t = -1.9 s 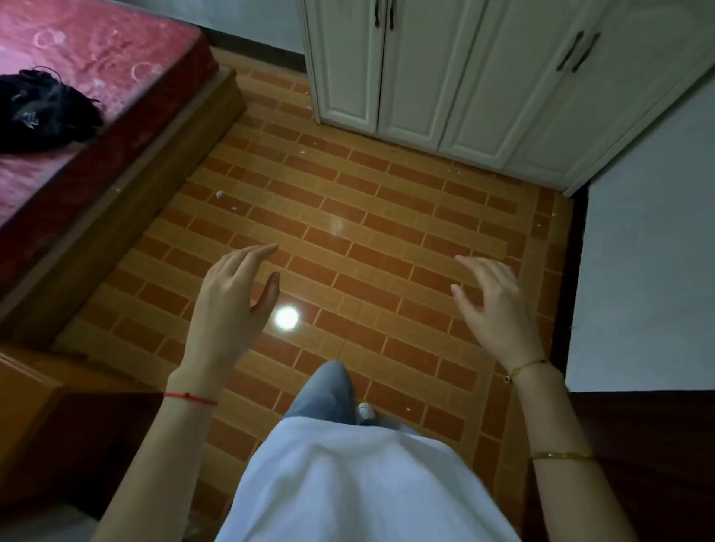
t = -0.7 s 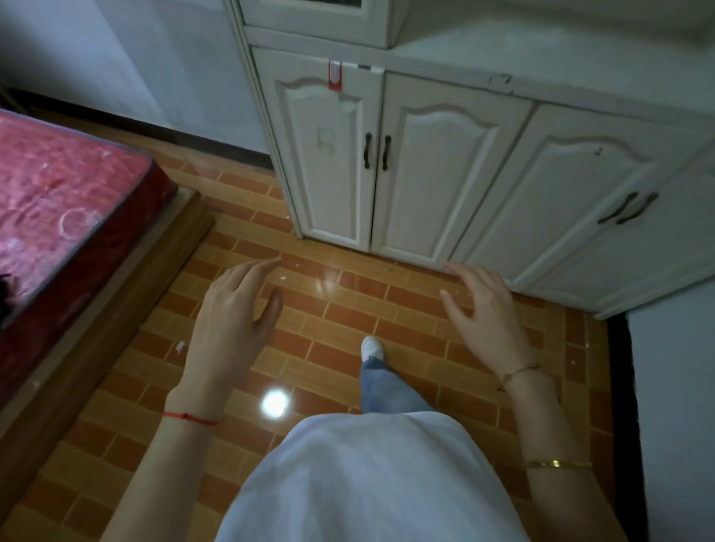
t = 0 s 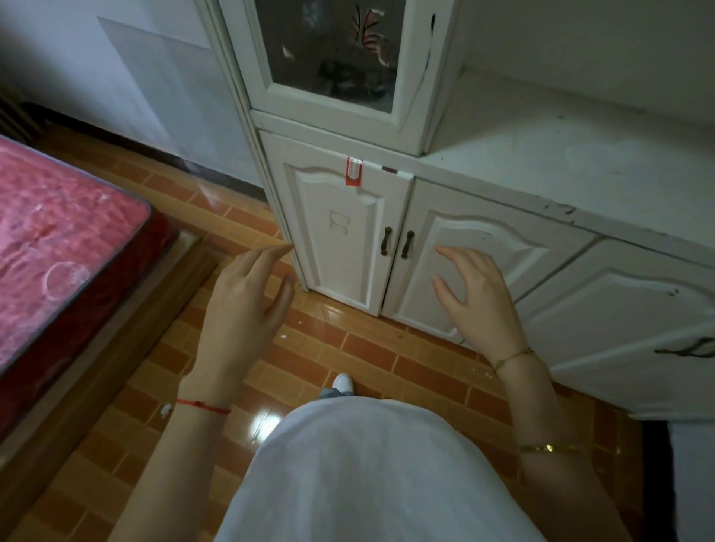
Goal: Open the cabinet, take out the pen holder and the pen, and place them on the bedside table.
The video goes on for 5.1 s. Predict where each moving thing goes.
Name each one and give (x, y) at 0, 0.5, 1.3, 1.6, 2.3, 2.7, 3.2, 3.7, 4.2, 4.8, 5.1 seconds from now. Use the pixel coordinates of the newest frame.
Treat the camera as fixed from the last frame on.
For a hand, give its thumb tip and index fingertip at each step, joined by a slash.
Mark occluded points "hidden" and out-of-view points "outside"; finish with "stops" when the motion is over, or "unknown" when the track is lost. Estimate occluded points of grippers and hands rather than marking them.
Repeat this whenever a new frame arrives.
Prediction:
white cabinet door with glass pane: (333, 61) (333, 61) outside outside outside outside outside outside outside stops
left hand: (290, 279)/(289, 247) (322, 101)/(321, 70) outside outside unknown
right hand: (438, 275)/(438, 247) (445, 139)/(452, 106) outside outside outside outside outside outside outside outside outside

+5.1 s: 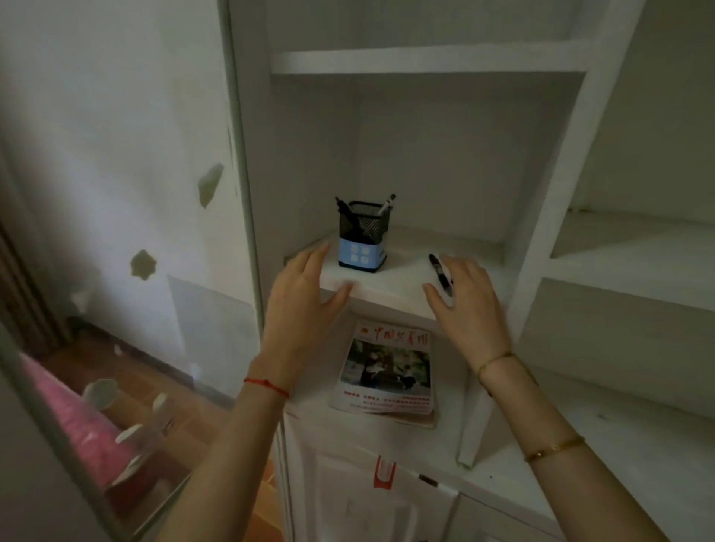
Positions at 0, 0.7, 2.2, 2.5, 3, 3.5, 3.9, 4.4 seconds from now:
black mesh pen holder with blue label: (363, 237) (363, 230) (321, 516) outside outside hidden hidden hidden
pair of black and clear pens: (441, 274) (445, 259) (431, 483) outside outside outside hidden hidden
left hand: (349, 282)/(325, 242) (383, 259)/(351, 224) (352, 533)/(291, 491) outside outside unknown
right hand: (427, 282)/(439, 257) (449, 271)/(454, 274) (430, 502)/(421, 468) outside outside outside unknown

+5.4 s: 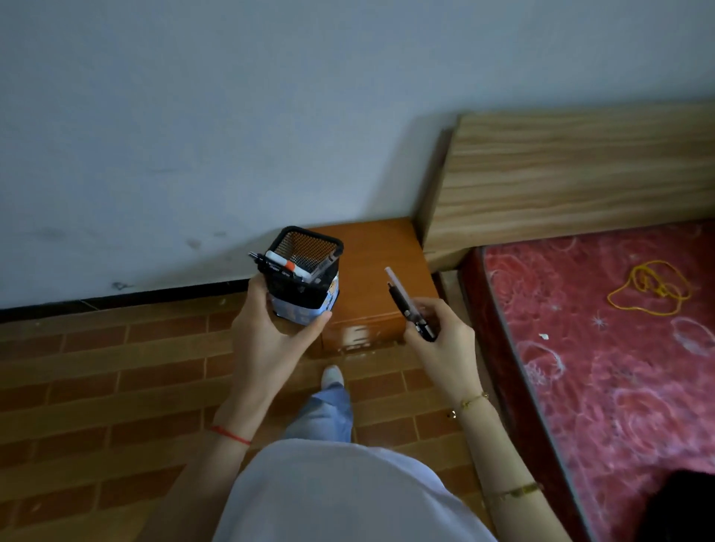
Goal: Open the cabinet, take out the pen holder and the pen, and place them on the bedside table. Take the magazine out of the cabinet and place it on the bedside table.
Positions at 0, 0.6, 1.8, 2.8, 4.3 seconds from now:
black mesh pen holder with blue label: (303, 274) (307, 195) (313, 236) stops
pair of black and clear pens: (410, 305) (360, 210) (337, 242) (344, 246) (344, 246)
left hand: (328, 315)/(288, 272) (322, 210)/(300, 190) (326, 244)/(308, 234) (313, 198)/(309, 184) (410, 331)/(446, 330)
right hand: (410, 326)/(410, 305) (363, 212)/(359, 201) (344, 245)/(342, 233) (397, 197)/(396, 186) (408, 525)/(446, 530)

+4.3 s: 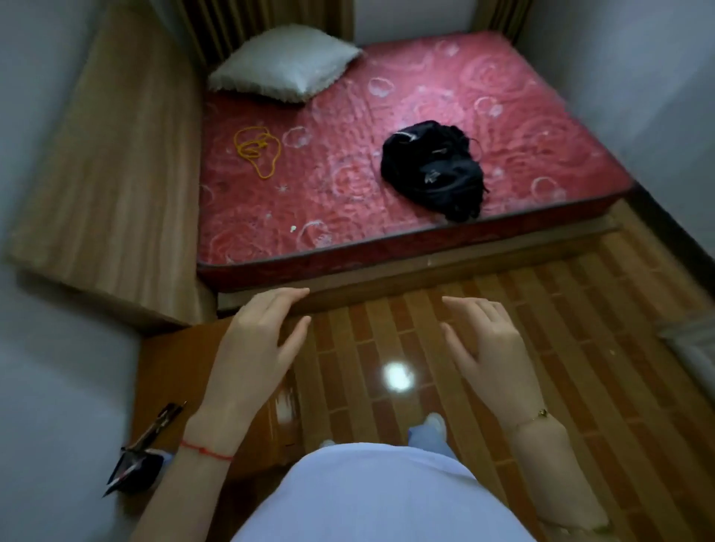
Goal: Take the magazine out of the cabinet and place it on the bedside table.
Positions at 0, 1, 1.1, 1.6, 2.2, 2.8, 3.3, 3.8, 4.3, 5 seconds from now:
left hand: (306, 322)/(306, 290) outside outside outside outside outside outside outside outside outside
right hand: (447, 328)/(446, 302) outside outside outside outside outside outside outside outside outside

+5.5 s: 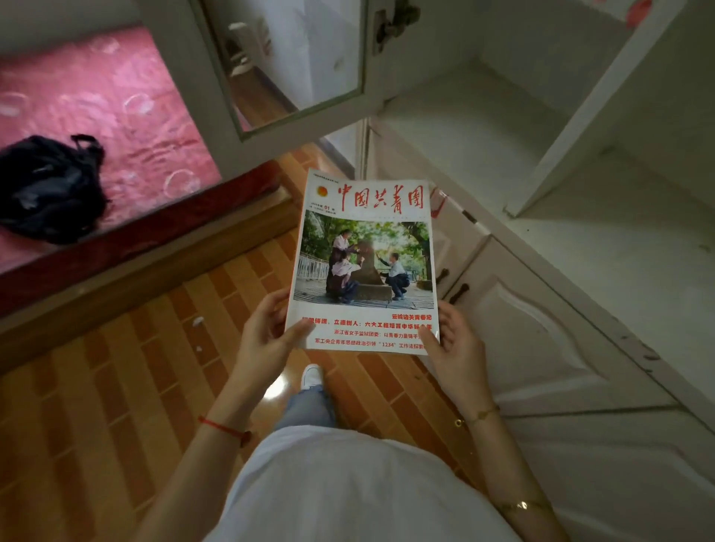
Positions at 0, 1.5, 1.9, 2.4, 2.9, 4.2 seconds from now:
magazine with red Chinese title: (364, 263) outside outside outside outside outside
left hand: (311, 322)/(301, 292) outside outside outside outside outside
right hand: (419, 330)/(426, 304) outside outside outside outside outside

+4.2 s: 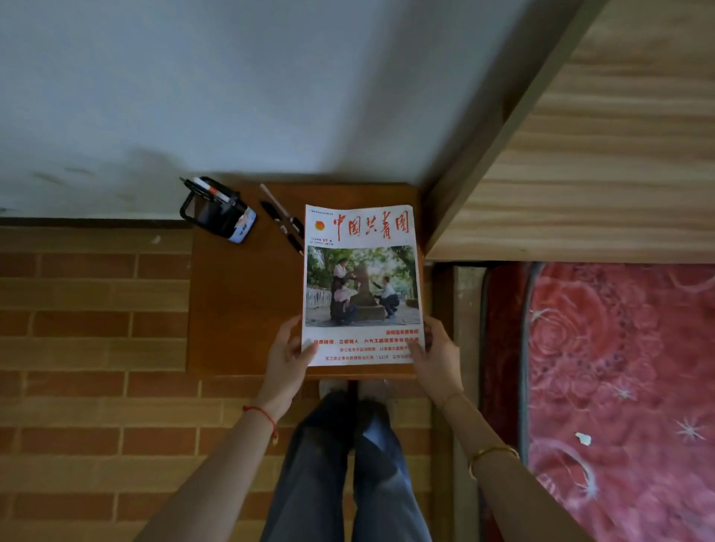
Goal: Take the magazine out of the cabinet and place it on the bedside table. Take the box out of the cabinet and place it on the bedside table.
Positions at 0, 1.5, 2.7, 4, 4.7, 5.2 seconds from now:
magazine with red Chinese title: (362, 285) (359, 307) (359, 307) hidden hidden hidden
left hand: (318, 347)/(304, 319) (268, 383)/(263, 340) unknown
right hand: (414, 342)/(417, 322) (452, 369)/(460, 336) unknown

